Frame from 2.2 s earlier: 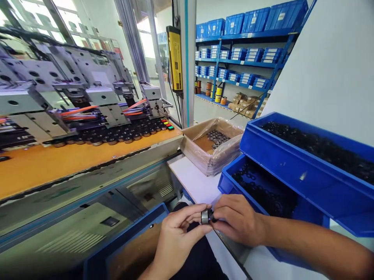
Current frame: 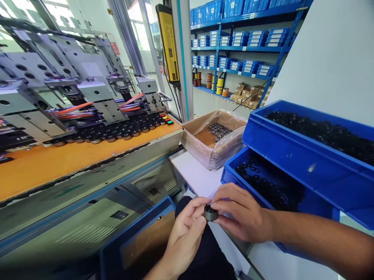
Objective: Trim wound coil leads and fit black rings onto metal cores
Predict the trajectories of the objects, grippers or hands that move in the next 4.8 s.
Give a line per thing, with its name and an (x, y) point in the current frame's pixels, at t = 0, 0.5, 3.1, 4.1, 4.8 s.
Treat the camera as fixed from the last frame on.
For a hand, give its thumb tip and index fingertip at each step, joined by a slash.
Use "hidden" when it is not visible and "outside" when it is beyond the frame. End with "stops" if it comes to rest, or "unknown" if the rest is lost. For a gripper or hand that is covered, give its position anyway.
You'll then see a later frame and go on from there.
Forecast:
left hand: (204, 217)/(210, 201) (209, 220)/(212, 209) (218, 133)/(216, 130) (209, 226)/(206, 204) (212, 227)/(207, 204)
right hand: (219, 216)/(212, 211) (219, 217)/(210, 213) (247, 182)/(243, 187) (214, 212)/(205, 212) (213, 226)/(204, 213)

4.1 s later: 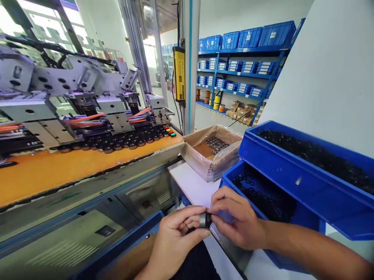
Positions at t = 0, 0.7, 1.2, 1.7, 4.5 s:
metal core: (203, 220) (203, 222) (204, 221) (204, 224) (179, 210)
black plastic ring: (209, 220) (209, 221) (209, 221) (209, 224) (175, 211)
left hand: (211, 231)/(208, 211) (213, 232)/(209, 210) (213, 234)/(210, 210) (212, 235)/(210, 211) (189, 219)/(182, 204)
right hand: (215, 217)/(208, 216) (214, 230)/(208, 217) (214, 225)/(210, 217) (214, 225)/(210, 219) (279, 140)/(281, 144)

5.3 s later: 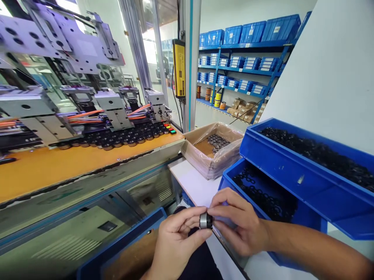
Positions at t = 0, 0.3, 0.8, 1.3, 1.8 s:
metal core: (203, 221) (202, 223) (208, 229) (207, 224) (207, 225)
left hand: (211, 232)/(208, 211) (210, 234)/(206, 211) (219, 237)/(211, 215) (214, 230)/(209, 214) (209, 230)/(211, 215)
right hand: (219, 224)/(209, 216) (216, 229)/(209, 218) (219, 231)/(211, 221) (219, 225)/(211, 223) (217, 225)/(211, 219)

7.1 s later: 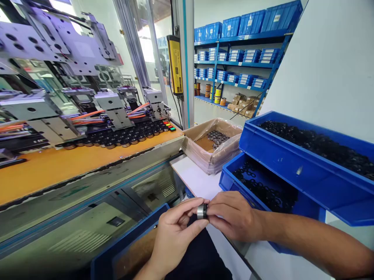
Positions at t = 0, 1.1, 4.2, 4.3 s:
metal core: (200, 212) (199, 210) (181, 211) (184, 210)
left hand: (206, 222)/(204, 201) (205, 220)/(203, 199) (190, 223)/(186, 203) (193, 222)/(189, 203)
right hand: (210, 216)/(206, 218) (209, 214)/(206, 206) unknown

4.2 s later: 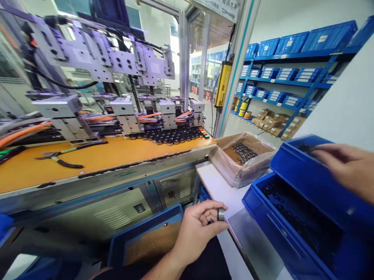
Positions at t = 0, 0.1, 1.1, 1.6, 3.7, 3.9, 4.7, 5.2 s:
metal core: (221, 215) (224, 215) (239, 222) (246, 227) hidden hidden hidden hidden
left hand: (230, 229)/(225, 209) (232, 229)/(228, 209) (245, 235)/(244, 211) (249, 234)/(250, 222) (238, 151)/(235, 147) unknown

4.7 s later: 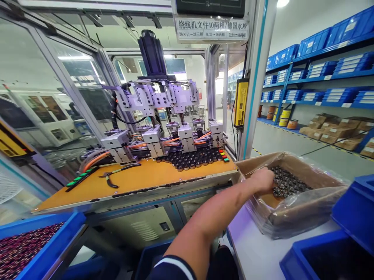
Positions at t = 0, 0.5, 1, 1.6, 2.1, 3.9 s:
metal core: hidden (239, 273) outside outside outside outside
left hand: (278, 176)/(273, 171) outside/(244, 260) outside outside outside outside

